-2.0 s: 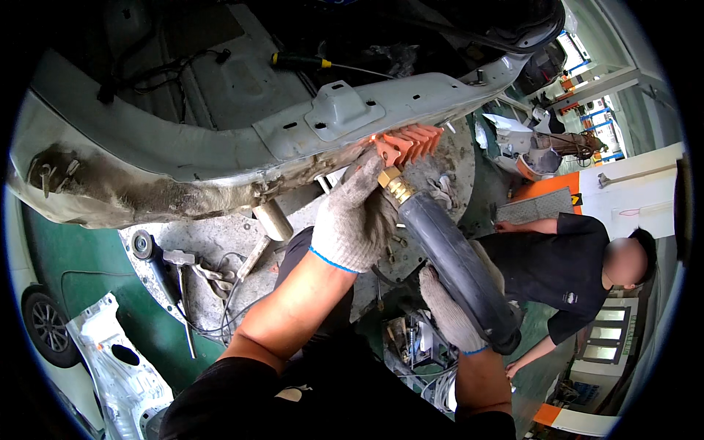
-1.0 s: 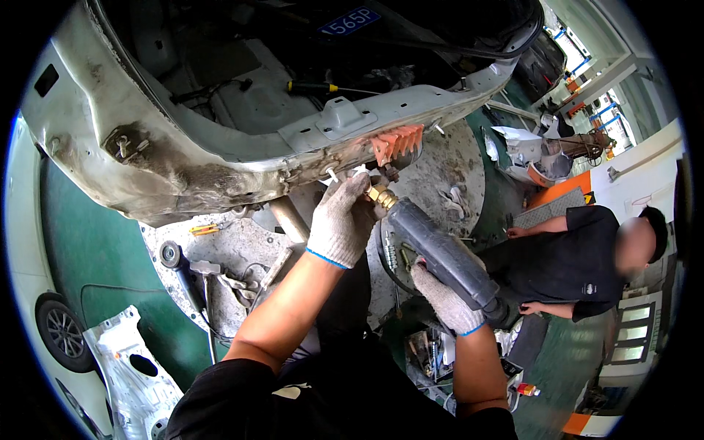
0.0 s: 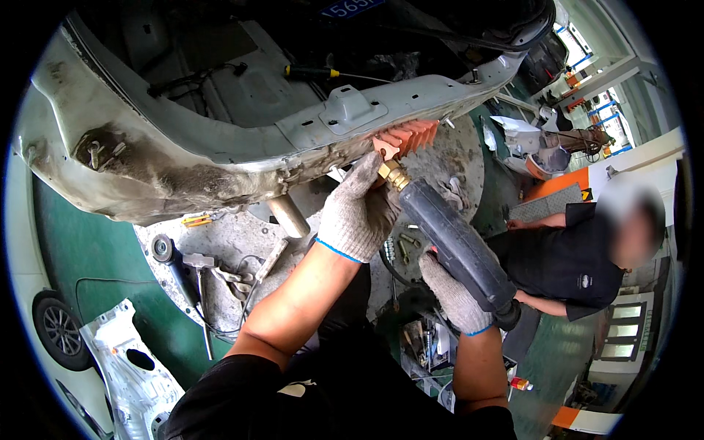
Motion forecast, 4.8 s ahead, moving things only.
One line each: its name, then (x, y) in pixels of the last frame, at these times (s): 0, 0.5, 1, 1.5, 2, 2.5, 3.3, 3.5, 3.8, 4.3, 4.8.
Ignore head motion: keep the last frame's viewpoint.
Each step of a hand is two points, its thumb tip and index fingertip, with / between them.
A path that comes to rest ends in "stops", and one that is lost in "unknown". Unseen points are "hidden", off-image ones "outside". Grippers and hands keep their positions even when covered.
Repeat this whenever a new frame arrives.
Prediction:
dark grey spot welding gun with brass tip: (454, 241) (455, 240) (454, 245) (451, 240) (450, 258) (455, 247) (456, 240) (455, 240) (455, 239) (457, 242) (448, 255)
triangular copper pull tab: hidden hidden hidden hidden (366, 180) (375, 172) (376, 150) stops
left hand: (365, 156)/(379, 151) (365, 157)/(376, 148) (366, 164)/(377, 150) (362, 153)/(377, 141) (351, 185)/(364, 181) (362, 171)/(377, 168) (365, 159)/(373, 155) (365, 158)/(376, 154) (364, 165)/(374, 158) (365, 169)/(373, 161) (361, 191)/(374, 175)
right hand: (423, 264)/(438, 241) (424, 261)/(438, 239) (436, 259)/(447, 236) (422, 263)/(434, 242) (423, 278)/(435, 261) (426, 267)/(437, 253) (425, 260)/(436, 243) (425, 261)/(438, 246) (429, 259)/(441, 242) (430, 262)/(444, 239) (422, 274)/(433, 254)

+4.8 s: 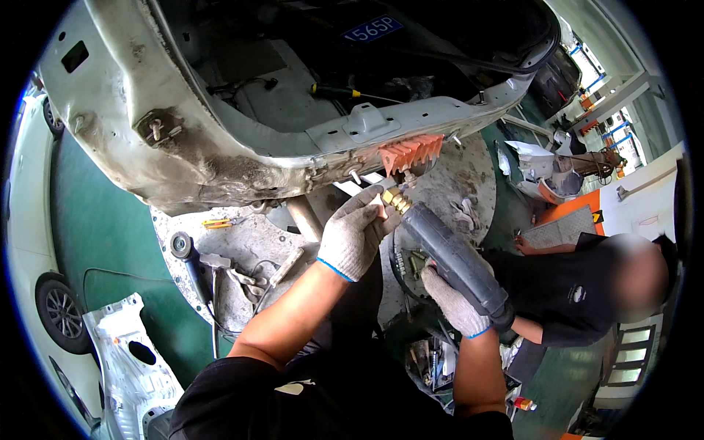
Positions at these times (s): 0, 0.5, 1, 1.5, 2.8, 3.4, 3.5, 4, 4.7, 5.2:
dark grey spot welding gun with brass tip: (451, 257) (448, 261) (450, 250) (446, 248) (434, 251) (440, 265) (447, 269) (374, 284) (351, 234) (351, 234)
L-shaped metal rod: hidden hidden hidden hidden hidden hidden hidden hidden (330, 296) (344, 296)
triangular copper pull tab: (378, 205) (383, 178) (382, 165) (382, 163) (377, 162) stops
left hand: (374, 198)/(387, 185) (372, 183)/(386, 178) (376, 175)/(382, 170) (370, 175)/(381, 161) (369, 178)/(380, 159) (365, 177)/(377, 170) (366, 193)/(375, 191) (298, 241)/(304, 239) (263, 273)/(264, 270) (298, 252)/(301, 253)
right hand: (427, 275)/(437, 256) (422, 277)/(435, 261) (424, 266)/(436, 245) (431, 261)/(437, 245) (456, 241)/(437, 247) (443, 261)/(433, 257) (434, 280)/(439, 267) (358, 283)/(359, 264) (356, 281)/(360, 282) (361, 296)/(359, 300)

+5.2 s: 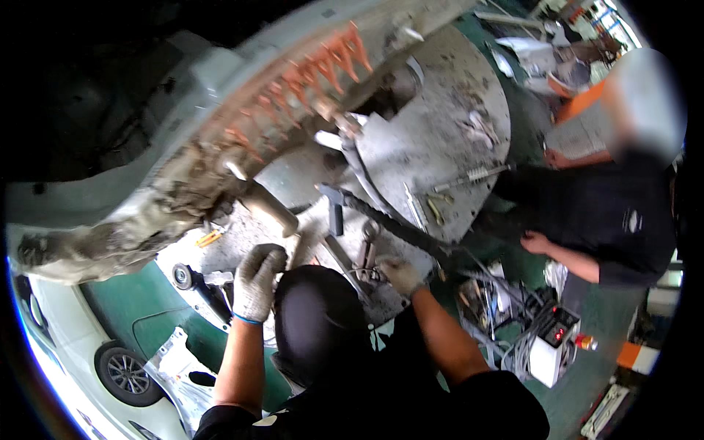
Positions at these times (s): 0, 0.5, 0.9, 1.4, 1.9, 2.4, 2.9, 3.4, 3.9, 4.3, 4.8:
L-shaped metal rod: (361, 269) (394, 216) (174, 202) (199, 195) (229, 146) (285, 91) (290, 93) (295, 95) stops
chrome slide hammer with hook: (473, 176) (473, 176) (473, 176) (473, 176) (473, 176) (473, 176) (473, 176) (463, 177) (496, 197) (508, 241) (502, 246)
left hand: (273, 256)/(279, 254) (341, 256)/(339, 238) (149, 270)/(146, 255) (166, 261)/(162, 247) (182, 210)/(175, 189) (215, 174)/(209, 120) unknown
right hand: (380, 265)/(380, 268) (371, 234)/(358, 222) (324, 247)/(319, 236) (360, 256)/(354, 256) (357, 261)/(353, 264) (366, 263)/(363, 262) (428, 226)/(431, 223) (444, 189)/(445, 183) (477, 177)/(484, 176) (506, 211)/(507, 224) (488, 217)/(489, 220)

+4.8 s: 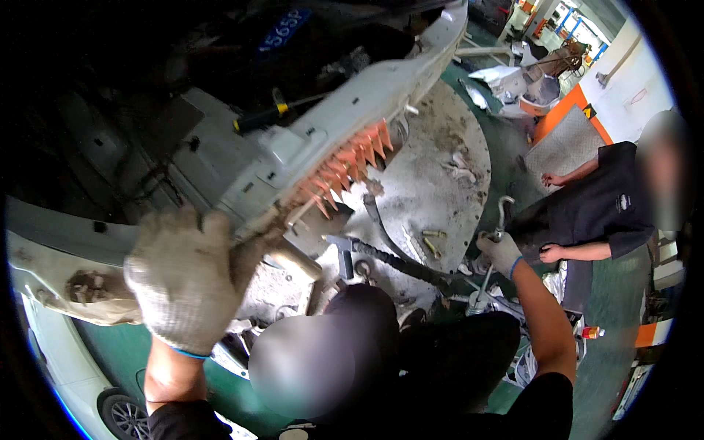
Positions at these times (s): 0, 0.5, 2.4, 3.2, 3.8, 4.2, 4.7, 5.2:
chrome slide hammer with hook: (492, 264) (501, 267) (539, 343) (530, 308) (560, 259) (533, 300) (528, 286) (537, 295)
left hand: (240, 251)/(211, 232) (229, 285)/(195, 239) (395, 223)/(416, 229) (381, 190)/(396, 200) (384, 182)/(400, 191) (387, 184)/(402, 203) (390, 190)/(398, 200) (357, 209)/(362, 223)
right hand: (476, 242)/(477, 245) (453, 265)/(455, 268) (553, 412)/(560, 418) (563, 413)/(563, 396) (473, 338)/(479, 326) (563, 399)/(568, 373) (564, 390)/(568, 365) (566, 410)/(569, 382)

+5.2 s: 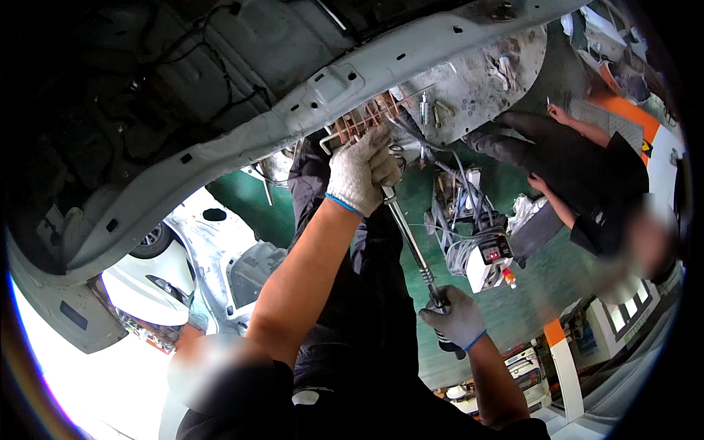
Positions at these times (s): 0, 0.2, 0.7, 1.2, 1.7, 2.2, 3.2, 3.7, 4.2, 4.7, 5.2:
chrome slide hammer with hook: (418, 258) (418, 259) (412, 265) (410, 258) (408, 256) (407, 255) (407, 249) (417, 255) (418, 255) (390, 248) (385, 245)
left hand: (377, 130)/(376, 142) (385, 136)/(379, 154) (385, 135)/(387, 149) (390, 140)/(385, 161) (383, 140)/(381, 159) (378, 138)/(378, 157) (386, 137)/(390, 156) (390, 140)/(386, 160) (392, 140)/(388, 163) (386, 143)/(378, 162) (384, 140)/(378, 160)
right hand: (424, 313)/(439, 299) (423, 314)/(437, 299) (380, 239)/(397, 231) (416, 313)/(429, 301) (393, 262)/(408, 249) (418, 314)/(432, 301) (408, 302)/(421, 284) (423, 311)/(436, 299) (424, 309)/(436, 298) (411, 310)/(423, 301) (406, 305)/(418, 295)

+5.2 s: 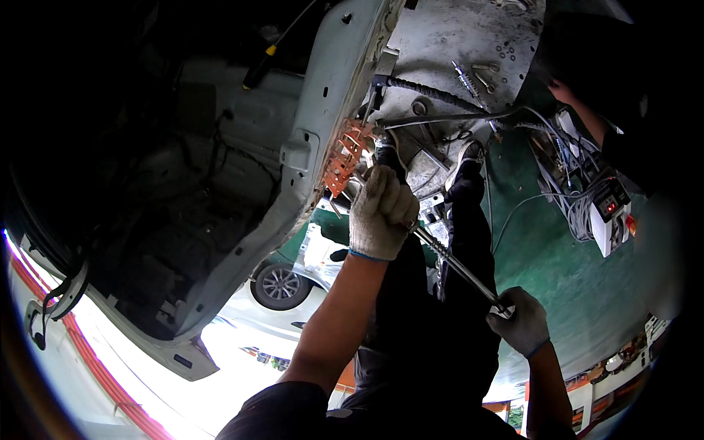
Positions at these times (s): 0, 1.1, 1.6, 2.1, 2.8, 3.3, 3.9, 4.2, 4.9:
chrome slide hammer with hook: (451, 260) (444, 144) (434, 137) (422, 118) (416, 109) (406, 120) (404, 142) stops
left hand: (378, 169)/(382, 191) (315, 205)/(292, 198) (312, 207)/(292, 199) (306, 202)/(294, 200) (320, 200)/(299, 200) (307, 228)/(291, 237) (297, 220)/(288, 220) (305, 213)/(292, 213) (295, 211)/(282, 210)
right hand: (491, 316)/(504, 302) (462, 156)/(468, 142) (440, 148)/(448, 138) (435, 120)/(436, 113) (438, 121)/(441, 106) (428, 135)/(428, 125) (238, 91)/(226, 78) (277, 38)/(254, 41) (266, 191)/(229, 175)

